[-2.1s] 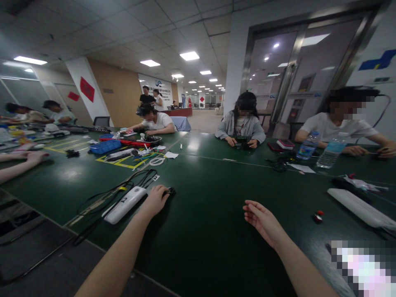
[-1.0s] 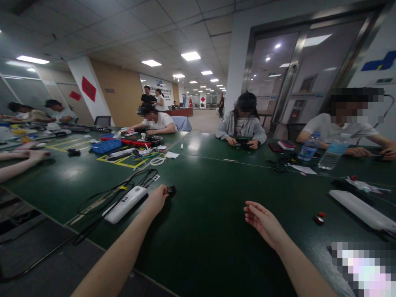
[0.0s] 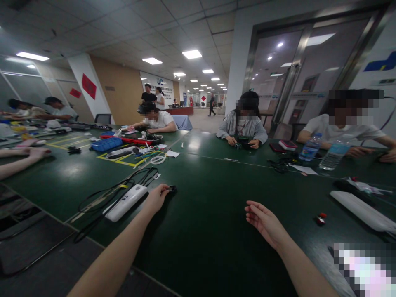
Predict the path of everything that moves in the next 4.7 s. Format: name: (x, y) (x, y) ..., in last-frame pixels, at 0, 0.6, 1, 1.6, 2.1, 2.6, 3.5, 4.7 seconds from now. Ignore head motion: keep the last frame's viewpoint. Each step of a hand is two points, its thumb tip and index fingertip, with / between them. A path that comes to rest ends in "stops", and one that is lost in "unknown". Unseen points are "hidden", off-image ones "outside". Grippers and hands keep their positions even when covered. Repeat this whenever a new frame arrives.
small black plastic switch block: (173, 190) (173, 189) (173, 189) (173, 190) (171, 191) (172, 190) (224, 206) (233, 214)
left hand: (168, 191)/(169, 189) (168, 190)/(168, 189) (168, 189)/(169, 189) (170, 190)/(170, 189) (173, 192)/(170, 188) (169, 189)/(170, 186) (223, 209)/(226, 203) (232, 220)/(234, 204)
right hand: (250, 206)/(248, 202) (250, 205)/(248, 202) (250, 206)/(248, 202) (251, 205)/(248, 202) (252, 206)/(249, 202) (251, 205)/(248, 202) (254, 205)/(250, 204) (241, 223)/(238, 217)

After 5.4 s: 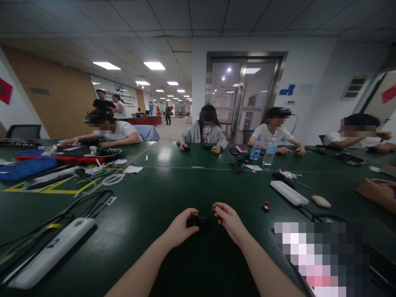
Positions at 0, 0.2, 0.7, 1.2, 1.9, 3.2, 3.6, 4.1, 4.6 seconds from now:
small black plastic switch block: (197, 222) (197, 221) (197, 221) (197, 221) (197, 223) (195, 222) (156, 212) (134, 214) (134, 213)
small gray metallic clip: (214, 208) (218, 205) (218, 204) (217, 205) (205, 215) (200, 219) hidden hidden hidden
left hand: (197, 229)/(198, 213) (197, 229)/(198, 212) (196, 229)/(199, 213) (196, 228)/(199, 213) (198, 230)/(201, 220) (198, 226)/(199, 221) (154, 214)/(156, 212) (128, 214)/(128, 215) (129, 218)/(129, 217)
right hand: (216, 207)/(214, 205) (220, 204)/(218, 203) (221, 205)/(219, 202) (219, 204)/(217, 202) (207, 217)/(205, 211) (203, 221)/(200, 215) (210, 213)/(207, 211) stops

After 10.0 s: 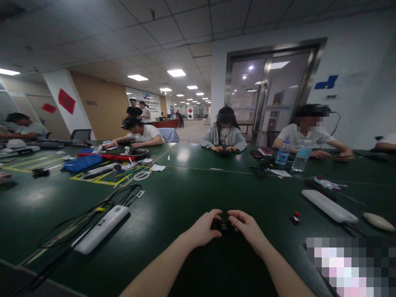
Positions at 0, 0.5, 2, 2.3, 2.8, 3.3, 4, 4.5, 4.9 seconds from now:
small black plastic switch block: (221, 224) (220, 225) (219, 224) (218, 225) (218, 224) (219, 225) (215, 223) (152, 210) (153, 211)
small gray metallic clip: (225, 225) (225, 227) (225, 221) (238, 208) (239, 209) (228, 215) (220, 217) hidden hidden
left hand: (220, 236)/(221, 212) (218, 234)/(221, 216) (217, 231)/(218, 212) (217, 232)/(219, 213) (217, 231)/(220, 216) (217, 233)/(222, 219) (217, 232)/(222, 227) (150, 214)/(153, 212) (149, 207)/(149, 212)
right hand: (232, 218)/(228, 213) (234, 227)/(227, 219) (229, 221)/(226, 217) (241, 209)/(239, 206) (241, 209)/(239, 206) (230, 217)/(228, 213) (225, 220)/(222, 214) (231, 215)/(228, 213) (231, 216)/(229, 213)

